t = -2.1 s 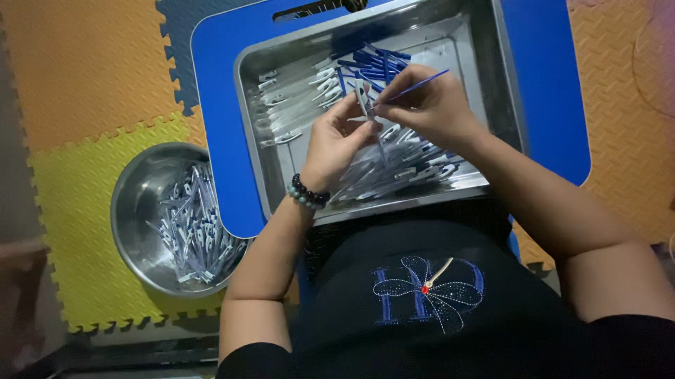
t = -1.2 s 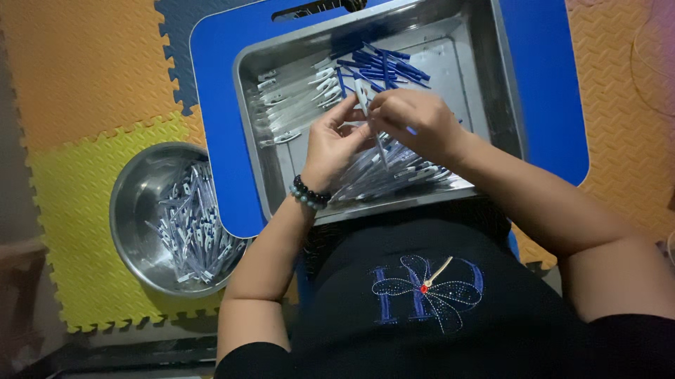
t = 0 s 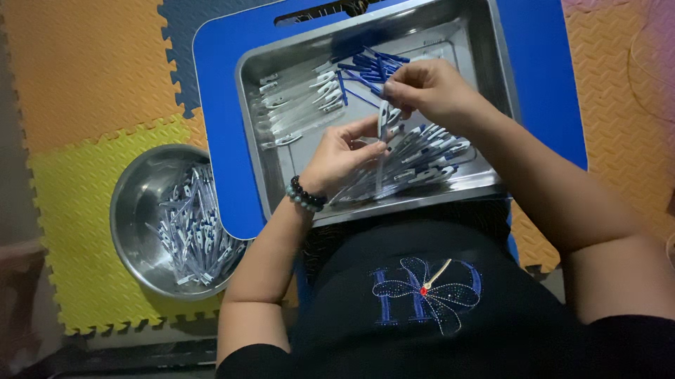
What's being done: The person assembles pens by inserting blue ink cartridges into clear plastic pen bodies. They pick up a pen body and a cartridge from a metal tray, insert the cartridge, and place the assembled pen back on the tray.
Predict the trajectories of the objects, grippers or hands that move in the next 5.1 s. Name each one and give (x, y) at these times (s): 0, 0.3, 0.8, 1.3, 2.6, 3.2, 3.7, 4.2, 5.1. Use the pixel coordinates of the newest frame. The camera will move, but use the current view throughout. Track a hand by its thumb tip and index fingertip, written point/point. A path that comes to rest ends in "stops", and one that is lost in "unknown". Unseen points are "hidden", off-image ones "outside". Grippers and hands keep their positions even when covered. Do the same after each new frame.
clear pen body with white clip: (381, 145) (379, 158) (363, 145) (363, 153) hidden hidden hidden hidden hidden
blue ink cartridge: hidden hidden (378, 109) (392, 95) hidden (417, 70) (417, 83) (409, 100) (389, 71)
short blue pen plunger: (386, 93) (417, 47) hidden hidden hidden hidden hidden hidden hidden
left hand: (386, 151)/(391, 120) (382, 163)/(390, 134) (368, 121)/(371, 109) (371, 135)/(379, 123) (357, 128)/(363, 135) (375, 124)/(377, 99) (378, 126)/(374, 100) (379, 123)/(371, 102) (379, 133)/(381, 109)
right hand: (387, 89)/(384, 97) (432, 27)/(424, 28) (381, 91)/(374, 114) (400, 81)/(386, 85) (467, 10)/(462, 6) (385, 99)/(391, 83) (380, 110)/(387, 92) (379, 107)/(386, 102) (393, 86)/(387, 72)

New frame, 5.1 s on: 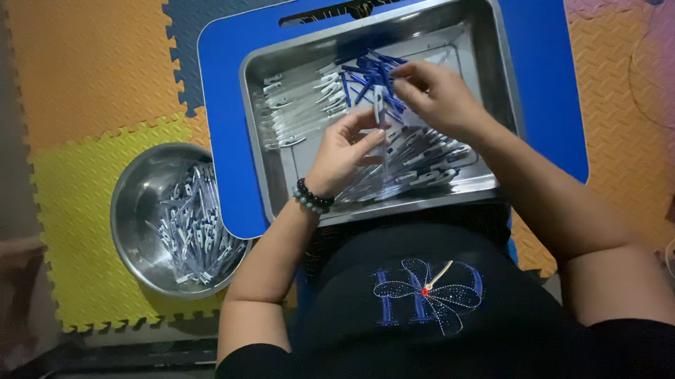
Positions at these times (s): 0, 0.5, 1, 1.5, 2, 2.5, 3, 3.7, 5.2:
clear pen body with white clip: (381, 132) (389, 148) (381, 153) (384, 164) (379, 164) (368, 150) (308, 91) hidden hidden
blue ink cartridge: hidden hidden hidden (414, 88) (416, 97) (402, 123) (458, 38) (455, 19) (418, 117)
left hand: (382, 135)/(384, 112) (391, 151)/(400, 130) (384, 150)/(386, 115) (392, 153)/(398, 131) (388, 148)/(393, 132) (381, 132)/(388, 130) (320, 109)/(298, 66) (375, 148)/(372, 145) (379, 134)/(371, 106)
right hand: (397, 89)/(391, 74) (410, 66)/(400, 75) (403, 78)/(395, 85) (433, 59)/(420, 70) (415, 84)/(407, 95) (400, 111)/(397, 117) (442, 59)/(431, 48) (444, 27)/(431, 52) (381, 120)/(391, 114)

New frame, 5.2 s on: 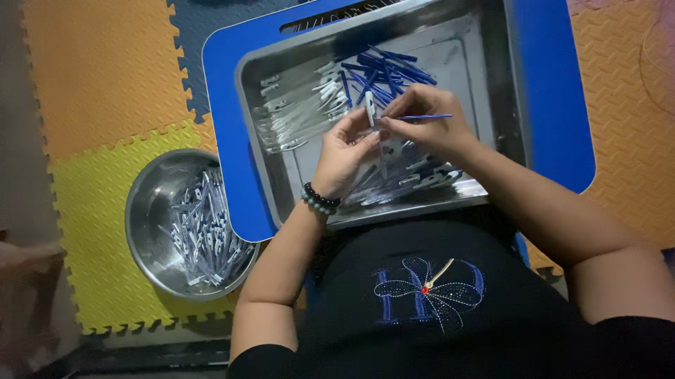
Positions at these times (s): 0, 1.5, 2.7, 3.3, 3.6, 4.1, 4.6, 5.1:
clear pen body with white clip: (377, 135) (375, 130) (384, 153) (383, 155) (374, 160) (363, 152) (360, 129) (346, 127)
blue ink cartridge: (418, 117) (405, 81) hidden hidden hidden hidden hidden hidden
blue ink cartridge: hidden hidden (396, 95) (393, 105) (406, 90) (396, 107) (387, 111) (402, 103)
left hand: (380, 135)/(371, 107) (377, 133)/(377, 107) (388, 154)/(391, 126) (388, 147)/(385, 108) (385, 137)/(389, 122) (382, 129)/(386, 128) (371, 120)/(384, 120) (359, 137)/(363, 133)
right hand: (380, 122)/(390, 115) (391, 121)/(393, 77) (458, 4)/(446, 5) (392, 98)/(388, 108) (406, 79)/(398, 91) (393, 105)/(391, 113) (391, 120)/(389, 126) (399, 101)/(397, 103)

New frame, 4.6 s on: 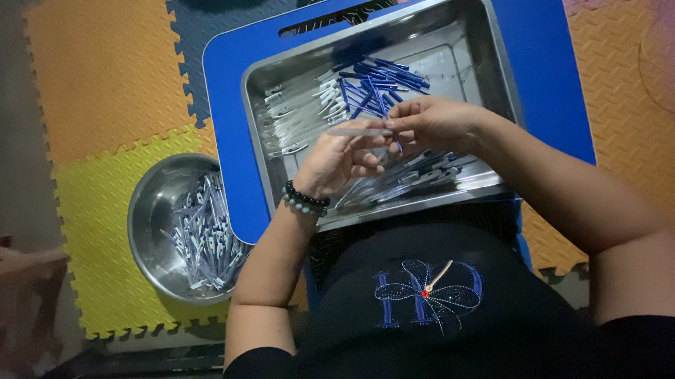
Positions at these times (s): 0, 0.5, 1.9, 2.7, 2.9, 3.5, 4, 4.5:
clear pen body with white clip: (359, 132) (344, 130) hidden hidden hidden hidden hidden hidden
clear pen body with white clip: hidden hidden (367, 123) (527, 63) (531, 63) (509, 52) (399, 73) hidden
blue ink cartridge: (385, 114) (399, 106) hidden (600, 26) (624, 15) (580, 20) hidden hidden
left hand: (369, 123)/(381, 123) (357, 140)/(361, 136) (370, 145)/(372, 141) (364, 146)/(369, 123) (362, 143)/(366, 118) (337, 129)/(338, 105) (265, 124)/(271, 117) (364, 172)/(359, 169)
right hand: (389, 123)/(387, 129) (396, 104)/(395, 106) (381, 125)/(366, 108) (561, 45)/(574, 58) (554, 46)/(565, 44) (532, 55)/(541, 45) (428, 71)/(432, 59) (367, 52)/(356, 62)

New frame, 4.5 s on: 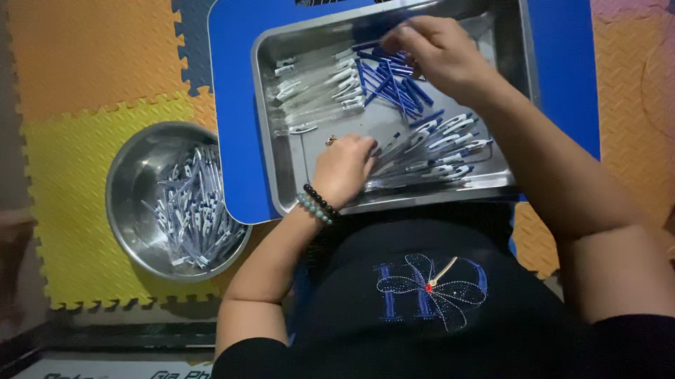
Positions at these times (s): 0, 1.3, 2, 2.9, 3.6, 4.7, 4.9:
clear pen body with white clip: hidden (384, 114) (390, 118) (390, 109) (392, 108) (403, 133) (400, 142)
blue ink cartridge: hidden (439, 59) (429, 68) (439, 71) (432, 88) hidden hidden
short blue pen plunger: hidden hidden hidden hidden hidden (424, 70) (459, 34)
left hand: (374, 161)/(369, 156) (387, 110)/(390, 89) (392, 116)/(394, 92) (392, 112)/(393, 85) (396, 112)/(391, 83) (405, 135)/(413, 111) (403, 141)/(413, 120)
right hand: (401, 33)/(385, 43) (406, 91)/(408, 81) (400, 99)/(402, 86) (400, 98)/(406, 84) (395, 98)/(406, 88) (432, 50)/(422, 57) (482, 7)/(466, 8)

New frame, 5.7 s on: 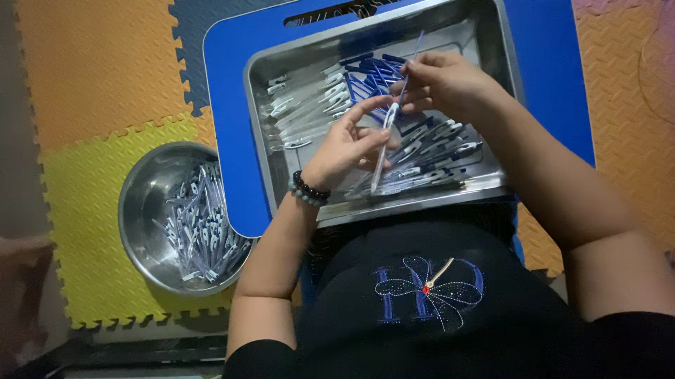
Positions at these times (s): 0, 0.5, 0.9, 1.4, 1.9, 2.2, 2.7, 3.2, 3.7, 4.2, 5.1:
clear pen body with white clip: (384, 147) (343, 120) (300, 76) hidden hidden hidden hidden hidden hidden hidden hidden
clear pen body with white clip: hidden hidden hidden hidden hidden (388, 135) (379, 126) (378, 119) (379, 119) (379, 120) (388, 133)
blue ink cartridge: (411, 66) (433, 33) (467, 29) (454, 31) (440, 35) (431, 37) (413, 74) (423, 79) (423, 87) (411, 103) hidden
left hand: (389, 135)/(390, 102) (345, 105)/(331, 66) (292, 85)/(307, 69) (363, 136)/(372, 135) (393, 155)/(386, 163) (395, 134)/(397, 121) (383, 122)/(387, 101) (381, 118)/(378, 86) (381, 121)/(377, 90) (386, 112)/(376, 89) (394, 135)/(397, 107)
right hand: (409, 63)/(401, 75) (432, 39)/(424, 46) (470, 16)/(465, 21) outside/(473, 3) (441, 34)/(441, 17) (421, 52)/(420, 49) (389, 100)/(387, 93) (390, 101)/(389, 90) (386, 109)/(389, 92) (377, 105)/(383, 103) (393, 84)/(398, 93)

